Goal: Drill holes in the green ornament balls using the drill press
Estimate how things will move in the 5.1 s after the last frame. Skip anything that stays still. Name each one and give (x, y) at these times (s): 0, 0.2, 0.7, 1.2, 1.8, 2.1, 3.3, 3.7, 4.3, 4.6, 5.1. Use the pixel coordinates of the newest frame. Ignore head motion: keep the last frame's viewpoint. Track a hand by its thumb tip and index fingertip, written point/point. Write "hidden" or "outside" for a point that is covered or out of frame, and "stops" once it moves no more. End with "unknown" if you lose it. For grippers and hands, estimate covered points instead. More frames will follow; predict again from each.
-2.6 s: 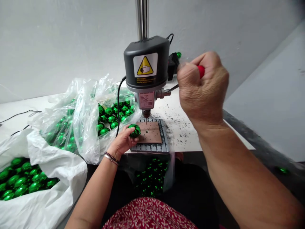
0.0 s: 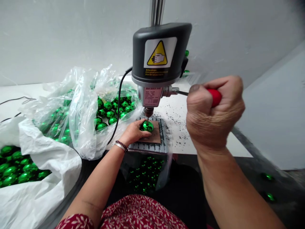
drill press lever with red knob: (214, 97) (210, 102) (198, 117) (223, 56) (224, 59) (225, 59) (222, 67) (222, 67) (219, 67) (220, 67) (220, 82)
shiny green ornament ball: hidden hidden hidden hidden hidden hidden (131, 131) (138, 128) (143, 126) (145, 126) (147, 127)
left hand: (150, 135)/(148, 120) (150, 135)/(149, 121) (150, 135)/(148, 121) (146, 139)/(145, 125) (108, 118)/(111, 116) (118, 123)/(113, 121) (138, 131)/(134, 124) (142, 133)/(136, 122) (146, 131)/(143, 122) (149, 132)/(147, 120) (150, 134)/(147, 120)
right hand: (198, 87)/(194, 95) (195, 92)/(195, 99) (184, 109)/(186, 114) (203, 48)/(204, 65) (205, 50)/(200, 71) (204, 48)/(202, 70) (204, 50)/(202, 71) (200, 52)/(205, 70) (201, 51)/(205, 69) (203, 50)/(204, 70) (198, 70)/(198, 82)

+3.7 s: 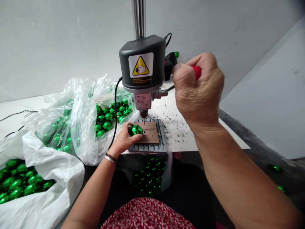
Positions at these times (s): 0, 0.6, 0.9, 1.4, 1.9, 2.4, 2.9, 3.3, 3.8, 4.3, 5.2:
drill press lever with red knob: (196, 73) (194, 73) (195, 73) (197, 85) (194, 99) (186, 116) (185, 115) (195, 63) (197, 67) stops
shiny green ornament ball: (136, 131) (141, 129) (143, 128) (145, 129) (145, 129) (145, 129) (146, 129) (145, 149) hidden hidden hidden
shiny green ornament ball: hidden hidden hidden hidden hidden hidden hidden hidden hidden (121, 133) (140, 128)
left hand: (140, 135)/(134, 125) (144, 133)/(141, 124) (147, 134)/(144, 123) (148, 136)/(144, 122) (149, 136)/(144, 122) (149, 136)/(146, 125) (149, 136)/(146, 126) (148, 160)/(147, 139) (116, 130)/(112, 128) (118, 133)/(123, 125) (142, 134)/(142, 122)
right hand: (177, 62)/(184, 76) (177, 61)/(184, 75) (178, 60)/(183, 76) (178, 76)/(181, 85) (178, 95)/(180, 101) (174, 107)/(176, 111) (173, 105)/(177, 110) (175, 64)/(179, 72) (179, 67)/(181, 74) (182, 62)/(185, 72) (174, 62)/(187, 71)

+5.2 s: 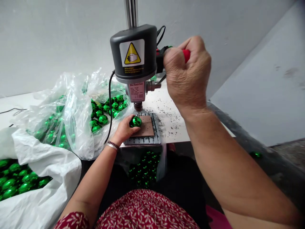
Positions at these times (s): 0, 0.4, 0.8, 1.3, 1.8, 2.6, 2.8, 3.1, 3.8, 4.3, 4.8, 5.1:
drill press lever with red knob: (186, 55) (185, 57) (187, 59) (187, 75) (184, 87) (177, 107) (172, 113) (185, 67) (188, 56) (186, 57) (186, 59) (185, 60)
shiny green ornament ball: hidden hidden hidden hidden hidden hidden hidden hidden hidden (104, 113) (134, 121) (136, 121)
left hand: (138, 127)/(137, 116) (142, 127)/(140, 115) (143, 126)/(139, 117) (144, 128)/(138, 116) (144, 128)/(138, 116) (145, 128)/(141, 119) (144, 128)/(140, 118) (143, 127)/(140, 121) (105, 120)/(103, 118) (104, 111)/(106, 112) (139, 125)/(134, 116) (140, 126)/(136, 115)
right hand: (166, 52)/(178, 60) (166, 52)/(177, 61) (166, 54)/(178, 63) (169, 67)/(175, 76) (171, 82)/(174, 87) (165, 99)/(169, 102) (163, 107)/(167, 109) (167, 65)/(172, 75) (170, 53)/(173, 63) (170, 52)/(174, 63) (166, 53)/(178, 62) (166, 54)/(180, 64)

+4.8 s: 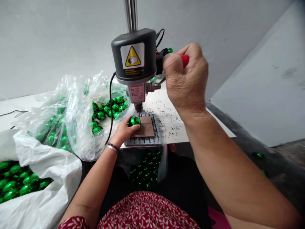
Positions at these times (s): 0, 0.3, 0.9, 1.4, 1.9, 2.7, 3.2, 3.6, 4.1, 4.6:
drill press lever with red knob: (184, 60) (184, 61) (184, 63) (184, 63) (185, 69) (178, 104) (174, 113) (185, 60) (185, 61) (184, 65)
shiny green ornament ball: (134, 122) (137, 122) (137, 122) (137, 121) (140, 123) (141, 123) (141, 124) (138, 132) hidden hidden
left hand: (139, 125)/(135, 117) (141, 127)/(137, 116) (140, 124)/(139, 119) (141, 124)/(139, 120) (145, 128)/(140, 117) (145, 129)/(140, 117) (144, 129)/(141, 120) (143, 138)/(139, 127) (96, 125)/(99, 123) (105, 118)/(102, 113)
right hand: (165, 55)/(177, 64) (165, 56)/(179, 65) (164, 56)/(178, 64) (165, 56)/(180, 65) (164, 64)/(178, 70) (168, 97)/(170, 100) (166, 105)/(167, 108) (170, 54)/(177, 63) (170, 56)/(176, 65) (169, 60)/(172, 68)

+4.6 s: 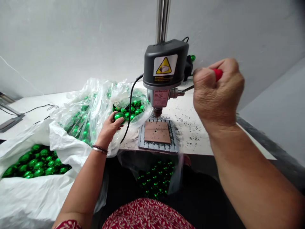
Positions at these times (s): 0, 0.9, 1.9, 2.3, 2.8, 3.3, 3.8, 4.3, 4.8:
drill press lever with red knob: (217, 74) (216, 75) (216, 74) (216, 75) (213, 92) (206, 108) (214, 79) (217, 67) (216, 68)
shiny green ornament ball: (119, 117) (151, 127) (152, 125) (156, 127) (156, 128) (157, 127) (156, 128) (152, 151) hidden
left hand: (124, 119)/(121, 113) (154, 132)/(151, 120) (156, 127)/(154, 124) (160, 133)/(155, 121) (161, 134)/(158, 124) (161, 134)/(158, 123) (161, 134)/(158, 125) (155, 162)/(154, 142) (116, 120)/(116, 116)
right hand: (200, 68)/(203, 76) (198, 66)/(205, 77) (195, 66)/(210, 76) (194, 68)/(210, 77) (198, 84)/(201, 92) (195, 100)/(195, 103) (197, 75)/(198, 84) (196, 65)/(204, 73) (197, 67)/(204, 73)

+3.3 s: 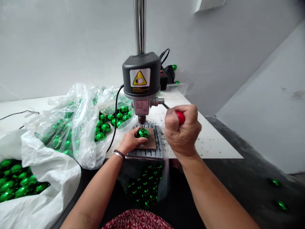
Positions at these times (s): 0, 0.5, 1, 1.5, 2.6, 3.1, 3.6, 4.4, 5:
drill press lever with red knob: (180, 118) (184, 92) (185, 82) (185, 82) (186, 81) (186, 81) (186, 81) (186, 94) (185, 104)
shiny green ornament ball: (143, 134) (142, 135) (138, 159) hidden hidden hidden hidden hidden hidden
shiny green ornament ball: hidden hidden hidden hidden (131, 135) (136, 131) (141, 134) stops
left hand: (147, 140)/(144, 129) (146, 140)/(144, 131) (140, 171)/(139, 150) (102, 128)/(103, 123) (133, 134)/(132, 128) (141, 135)/(136, 126) (144, 140)/(141, 128) (146, 138)/(144, 130) (146, 138)/(143, 129)
right hand: (170, 110)/(171, 113) (170, 88)/(172, 95) (170, 78)/(176, 86) (171, 80)/(176, 86) (169, 77)/(178, 85) (168, 75)/(180, 85) (168, 74)/(181, 85) (170, 87)/(180, 94) (173, 98)/(176, 103)

